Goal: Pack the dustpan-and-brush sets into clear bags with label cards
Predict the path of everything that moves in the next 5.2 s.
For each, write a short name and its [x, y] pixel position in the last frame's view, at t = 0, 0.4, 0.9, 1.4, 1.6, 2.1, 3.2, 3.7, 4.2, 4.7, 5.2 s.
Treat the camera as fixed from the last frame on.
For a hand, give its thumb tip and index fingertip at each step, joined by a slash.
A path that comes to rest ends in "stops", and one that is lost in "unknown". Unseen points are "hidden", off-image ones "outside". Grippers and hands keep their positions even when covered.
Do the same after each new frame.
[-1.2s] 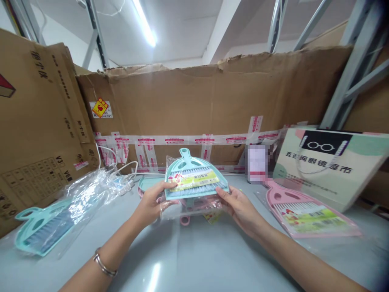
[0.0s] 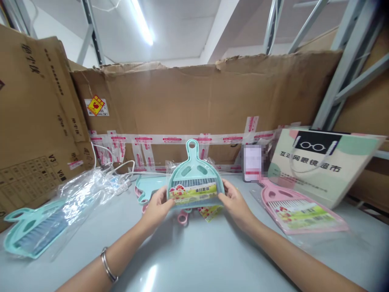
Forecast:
bagged teal dustpan-and-brush set: [194, 183] [193, 187] [248, 176] [299, 206] [294, 205] [300, 207] stops
teal dustpan: [149, 187] [149, 187] [149, 187] [149, 187] [159, 186] [153, 190] [186, 210] [173, 191] [171, 199] [201, 273] [199, 283]
teal hand brush: hidden hidden [189, 190] [189, 190] [189, 190] [189, 190] hidden [187, 204] [230, 171] [256, 197] [237, 224]
left hand: [178, 199]/[179, 182] [173, 206]/[177, 196] [179, 192]/[182, 185] [164, 184]/[166, 178] [159, 185]/[162, 183] [150, 194]/[156, 193] [174, 185]/[177, 178] [156, 174]/[157, 168] [157, 176]/[157, 164] [182, 214]/[186, 190] [183, 214]/[189, 196]
right hand: [217, 195]/[211, 177] [218, 195]/[211, 184] [265, 168]/[262, 165] [320, 202]/[323, 197] [310, 204]/[317, 196] [341, 197]/[340, 195] [204, 190]/[201, 183] [198, 201]/[192, 201] [241, 168]/[238, 165] [260, 189]/[252, 180] [236, 199]/[226, 191]

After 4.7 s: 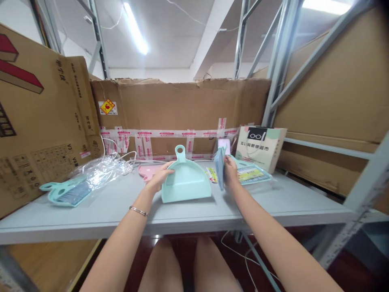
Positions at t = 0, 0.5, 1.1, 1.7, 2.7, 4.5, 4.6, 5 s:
teal dustpan: [185, 180] [184, 190] [182, 191] [186, 192] [187, 191] [175, 169] [176, 168] [181, 164]
teal hand brush: [220, 165] [207, 177] [180, 183] [184, 185] [186, 187] [174, 166] [175, 164] [179, 158]
yellow-green label card: [211, 174] hidden hidden hidden hidden [207, 150] [200, 156] [181, 169]
left hand: [176, 175]/[179, 165] [177, 178]/[181, 170] [178, 167]/[180, 167] [177, 168]/[181, 171] [187, 170]/[184, 174] [169, 156]/[169, 162] unknown
right hand: [222, 161]/[220, 159] [207, 163]/[203, 163] [186, 167]/[185, 167] [185, 168]/[183, 168] [182, 169]/[185, 175] [213, 144]/[214, 148] [207, 149]/[208, 152] [188, 160]/[194, 160]

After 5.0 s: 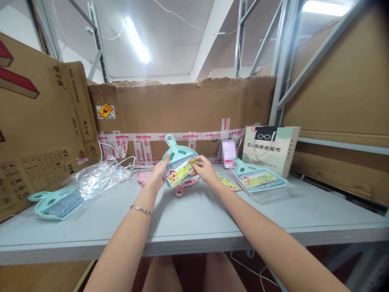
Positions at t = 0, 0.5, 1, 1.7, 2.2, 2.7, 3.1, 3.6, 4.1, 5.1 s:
teal dustpan: [180, 165] [181, 158] [190, 162] [187, 165] [178, 176] [185, 168] [188, 164] [187, 169] [184, 166] [182, 168]
teal hand brush: [179, 159] [178, 153] [188, 157] [184, 160] [173, 173] [182, 163] [186, 160] [186, 164] [182, 160] [180, 163]
yellow-green label card: [181, 172] [183, 161] [191, 163] [189, 165] [181, 174] [186, 168] [189, 166] [189, 170] [185, 170] [183, 167]
clear plastic bag: [101, 178] [101, 178] [101, 178] [112, 163] [155, 153] [172, 155] [177, 155] [180, 164] [178, 161] [181, 168]
left hand: [172, 154]/[176, 159] [179, 161]/[175, 156] [134, 166]/[130, 164] [132, 164]/[126, 160] [153, 169]/[159, 161] [165, 176]/[176, 170] [155, 157]/[155, 158] [185, 178]/[183, 172] [179, 178]/[178, 169] [177, 175]/[174, 173]
right hand: [188, 161]/[195, 161] [196, 157]/[206, 156] [193, 163]/[193, 160] [191, 163]/[190, 161] [183, 171]/[182, 168] [187, 168]/[187, 166] [190, 166]/[191, 163] [189, 168]/[192, 163] unknown

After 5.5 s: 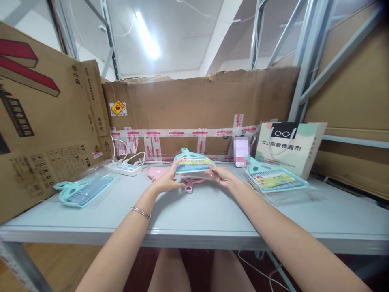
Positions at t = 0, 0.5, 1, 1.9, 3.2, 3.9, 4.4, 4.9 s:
teal dustpan: [193, 165] [187, 158] [188, 156] [192, 164] [274, 178] [272, 178] [280, 178] [280, 178]
teal hand brush: [192, 161] [187, 153] [188, 151] [191, 159] [270, 171] [269, 172] [276, 172] [276, 172]
yellow-green label card: [194, 163] [189, 159] [190, 159] [192, 170] [279, 178] [276, 188] [288, 182] [288, 182]
clear plastic bag: [193, 165] [187, 159] [188, 158] [192, 164] [274, 178] [272, 178] [281, 179] [281, 179]
pink dustpan: [157, 173] [157, 173] [157, 173] [157, 173] [157, 173] [160, 171] [169, 160] [206, 176]
left hand: [186, 183]/[183, 160] [179, 164]/[176, 163] [177, 162]/[168, 169] [178, 175]/[177, 168] [180, 168]/[180, 168] [167, 177]/[169, 176] [162, 170]/[169, 168] [182, 167]/[185, 165]
right hand: [207, 165]/[206, 165] [201, 171]/[202, 153] [202, 164]/[203, 165] [206, 171]/[205, 168] [292, 172]/[293, 173] [288, 163]/[289, 158] [246, 149]/[244, 145] [207, 171]/[202, 170]

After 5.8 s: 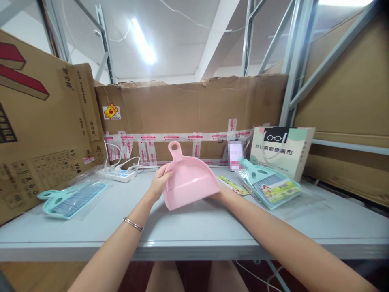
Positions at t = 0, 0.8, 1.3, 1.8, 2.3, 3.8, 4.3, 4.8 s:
pink dustpan: [190, 181] [175, 182] [189, 199] [195, 196] [192, 198] [190, 200] [191, 201] [192, 196]
pink hand brush: hidden [188, 186] [188, 190] [194, 189] [191, 192] [189, 194] [191, 196] [192, 190]
left hand: [173, 170]/[175, 166] [178, 167]/[185, 166] [186, 174]/[188, 172] [187, 174]/[189, 174] [188, 170]/[187, 171] [189, 170]/[186, 170] [191, 172]/[187, 171] [191, 173]/[190, 176]

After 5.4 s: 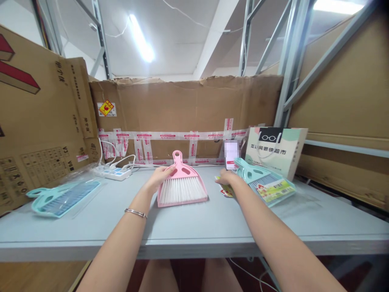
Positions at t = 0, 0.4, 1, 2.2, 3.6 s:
pink dustpan: [182, 186] [181, 184] [180, 183] [183, 185] [189, 169]
pink hand brush: [181, 181] [181, 180] [180, 179] [181, 176] [184, 162]
yellow-green label card: [225, 187] [224, 190] [216, 192] [183, 191] [189, 168]
left hand: [179, 166]/[178, 173] [178, 165]/[177, 174] [177, 164]/[177, 170] [179, 165]/[177, 169] [149, 160]/[148, 159]
right hand: [214, 183]/[219, 174] [214, 185]/[219, 177] [211, 187]/[219, 182] [184, 188]/[190, 186] [190, 168]/[193, 162]

